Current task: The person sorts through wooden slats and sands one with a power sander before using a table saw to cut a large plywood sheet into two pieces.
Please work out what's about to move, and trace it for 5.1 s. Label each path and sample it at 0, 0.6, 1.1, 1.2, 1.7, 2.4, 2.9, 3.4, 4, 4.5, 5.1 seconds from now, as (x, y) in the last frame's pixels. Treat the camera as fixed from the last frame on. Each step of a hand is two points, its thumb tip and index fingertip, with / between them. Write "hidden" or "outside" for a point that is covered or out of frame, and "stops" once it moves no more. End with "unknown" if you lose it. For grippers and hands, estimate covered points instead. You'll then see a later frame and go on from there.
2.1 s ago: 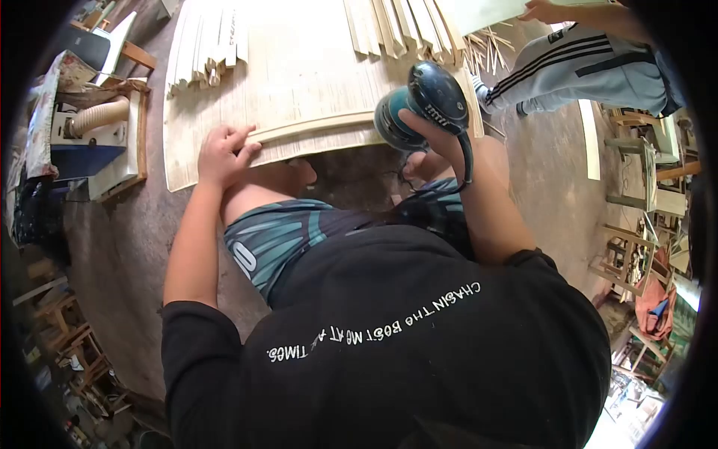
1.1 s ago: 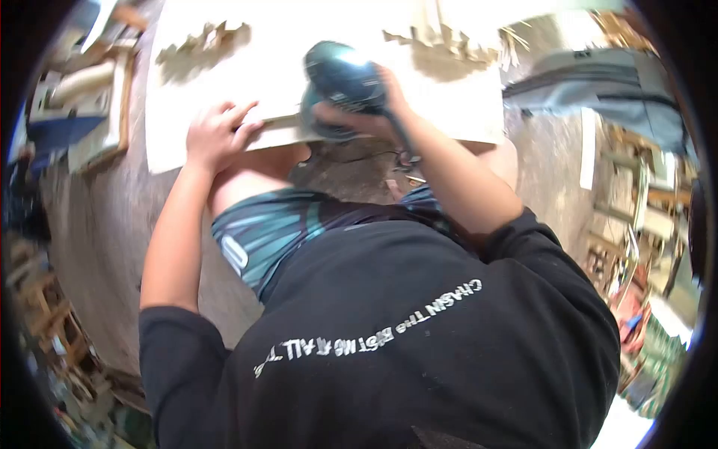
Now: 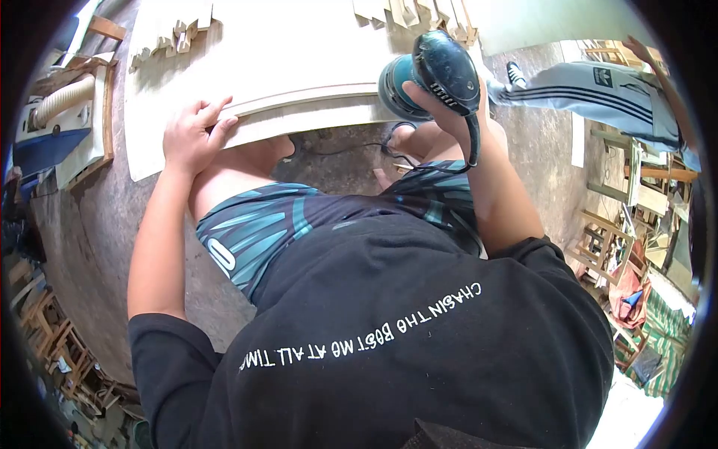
teal and black power sander: (431, 79) (324, 93) (424, 88) (419, 86) (311, 86) (427, 76) (299, 77) (410, 81) (297, 71) (306, 74) (383, 63)
thin wooden slat: (305, 95) (275, 103) (299, 96) (301, 94) (369, 91) (301, 99) (252, 106) (298, 93) (253, 103) (260, 98) (283, 90)
left hand: (232, 119)/(228, 98) (233, 119)/(229, 97) (234, 118)/(229, 97) (234, 119)/(228, 99) (234, 118)/(230, 98) (233, 122)/(226, 100) (232, 121)/(227, 99) (230, 120)/(226, 96) (219, 123)/(224, 92) (214, 109)/(216, 97) (216, 104)/(215, 101)
right hand: (406, 88)/(423, 62) (309, 109)/(313, 68) (399, 106)/(413, 70) (395, 102)/(410, 67) (301, 103)/(308, 56) (403, 89)/(420, 63) (279, 102)/(283, 51) (386, 93)/(402, 64) (274, 101)/(282, 68) (282, 103)/(291, 62) (356, 81)/(373, 46)

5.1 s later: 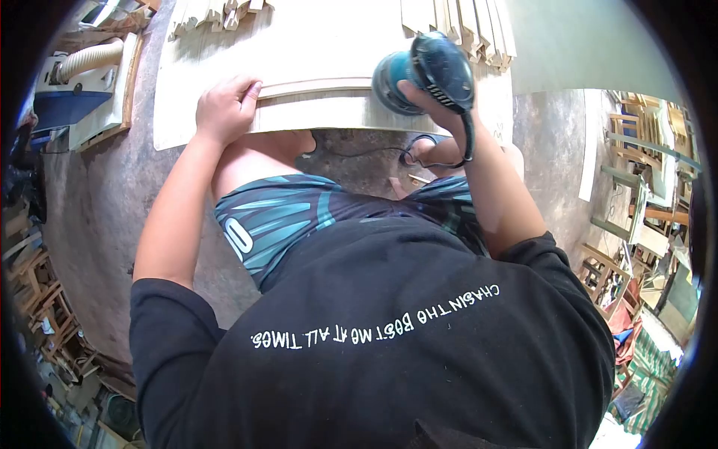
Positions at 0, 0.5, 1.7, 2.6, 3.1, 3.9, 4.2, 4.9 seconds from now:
teal and black power sander: (426, 76) (308, 88) (443, 138) outside outside outside outside outside
thin wooden slat: (325, 84) (374, 82) (296, 71) stops
left hand: (259, 86)/(258, 82) (255, 85)/(255, 83) (433, 114)/(412, 95) (284, 67)/(264, 51) (283, 66)/(262, 50) (284, 65)/(263, 50) (282, 63)/(261, 49) (275, 3)/outside
right hand: (400, 88)/(419, 58) (312, 89)/(308, 60) (421, 127)/(432, 99) outside (307, 2)/outside outside outside (594, 156)/(586, 139)

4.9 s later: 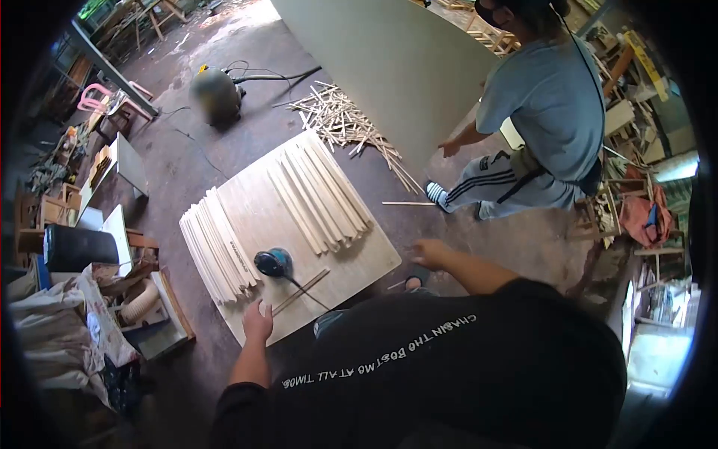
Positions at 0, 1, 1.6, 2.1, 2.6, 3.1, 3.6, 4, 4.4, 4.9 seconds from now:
large plywood sheet: (387, 62) (387, 62) (387, 62) (387, 62) (387, 62) (387, 62) (387, 62) (387, 62) (387, 62) outside
left hand: (269, 306)/(260, 300) (364, 184)/(358, 187) (267, 89)/(264, 93) (271, 125)/(270, 131) outside outside outside unknown
right hand: (414, 262)/(412, 248) (503, 198)/(500, 197) (415, 77)/(418, 82) (320, 2)/(323, 3) outside outside outside unknown

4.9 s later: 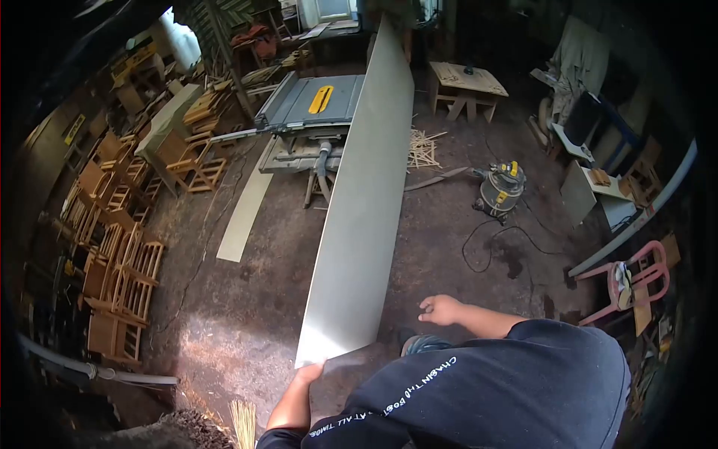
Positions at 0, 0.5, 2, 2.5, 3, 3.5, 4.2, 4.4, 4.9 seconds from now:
large plywood sheet: (368, 191) (388, 187) (365, 90) (354, 81) (349, 71) (364, 79) (367, 73) (366, 68) (366, 75)
left hand: (326, 356)/(322, 352) (377, 357)/(374, 357) (259, 117)/(263, 120) (280, 111)/(283, 115) (296, 94)/(298, 96) (290, 115)/(291, 117) (310, 155)/(310, 160) (313, 137)/(312, 141) (338, 117)/(337, 118)
right hand: (421, 323)/(422, 311) (465, 367)/(467, 358) (459, 148)/(459, 147) (434, 105)/(434, 105) (424, 86)/(426, 85) (416, 88)/(416, 88) (414, 88)/(412, 90) (409, 88)/(408, 93) (430, 89)/(438, 91)

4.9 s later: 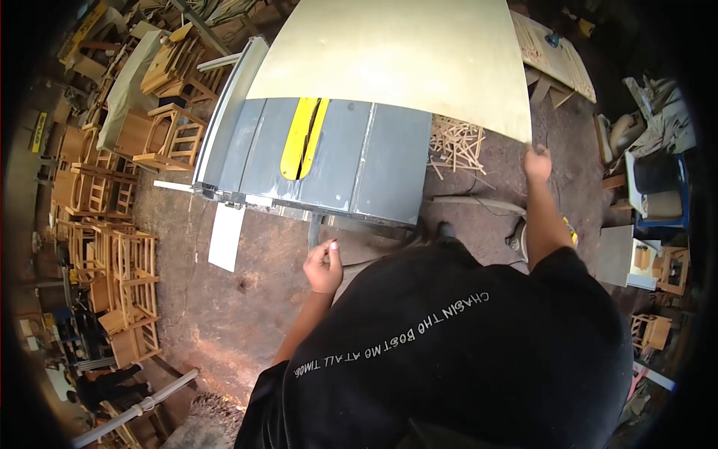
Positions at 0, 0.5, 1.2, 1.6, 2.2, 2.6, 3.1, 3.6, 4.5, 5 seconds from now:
large plywood sheet: (404, 51) (447, 67) (509, 109) (509, 109) (509, 109) (509, 109) (509, 109) (509, 109) (431, 30) (416, 21)
left hand: (334, 244)/(333, 240) (449, 151)/(438, 127) (425, 133)/(415, 104) (426, 132)/(418, 113) (425, 132)/(417, 115) (422, 133)/(412, 114) (421, 134)/(410, 116) (428, 133)/(420, 102) (449, 165)/(431, 138) (385, 318)/(373, 310)
right hand: (527, 144)/(538, 148) (518, 134)/(521, 132) (485, 173)/(486, 164) (460, 145)/(460, 139) (405, 77)/(395, 81) (407, 76)/(395, 83) (408, 76)/(396, 82) (464, 124)/(453, 118) (522, 124)/(518, 119) (521, 121)/(518, 117)

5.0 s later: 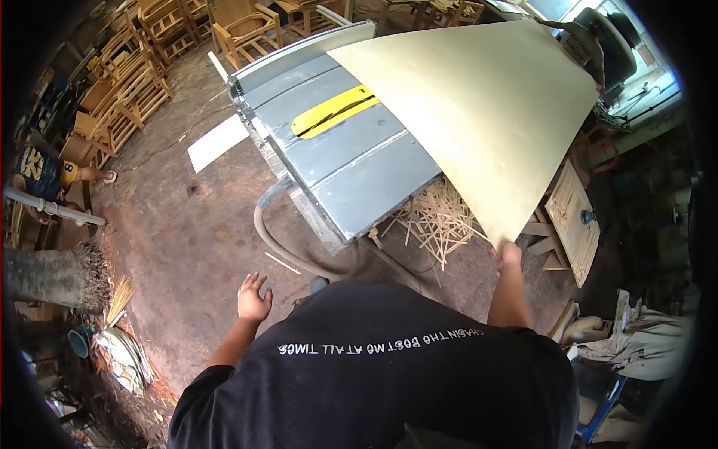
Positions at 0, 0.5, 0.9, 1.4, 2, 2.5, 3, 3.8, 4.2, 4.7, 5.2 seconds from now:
large plywood sheet: (488, 107) (492, 110) (501, 113) (495, 111) (495, 102) hidden hidden (496, 107) (514, 105) (507, 107) (499, 109)
left hand: (269, 291)/(266, 277) (272, 273)/(265, 265) (301, 287)/(295, 278) (267, 290)/(261, 284) (264, 316)/(256, 313) (302, 275)/(294, 273) (305, 320)/(296, 322) (296, 301)/(288, 302) (293, 298)/(288, 300) (291, 309)/(284, 310) (290, 312)/(284, 315)
right hand: (502, 241)/(502, 236) (501, 240)/(500, 237) (496, 239)/(496, 239) (484, 221)/(501, 209) (410, 159)/(422, 131) unknown

